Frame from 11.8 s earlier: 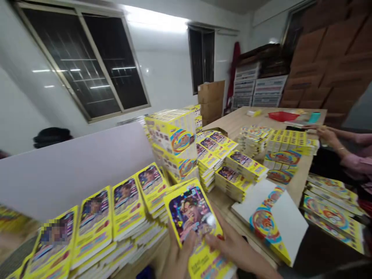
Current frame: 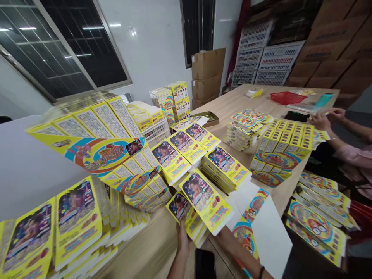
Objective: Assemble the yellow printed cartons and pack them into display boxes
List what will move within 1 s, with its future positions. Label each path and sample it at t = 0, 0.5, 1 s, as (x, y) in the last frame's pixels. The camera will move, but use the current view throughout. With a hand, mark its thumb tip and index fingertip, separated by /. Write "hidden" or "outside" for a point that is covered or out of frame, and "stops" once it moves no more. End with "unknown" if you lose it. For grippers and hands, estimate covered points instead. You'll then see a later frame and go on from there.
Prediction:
stack of yellow printed cartons: (205, 201) (206, 199) (209, 194)
right hand: (206, 228)/(203, 220) (212, 228)/(209, 223) (219, 226)/(211, 225)

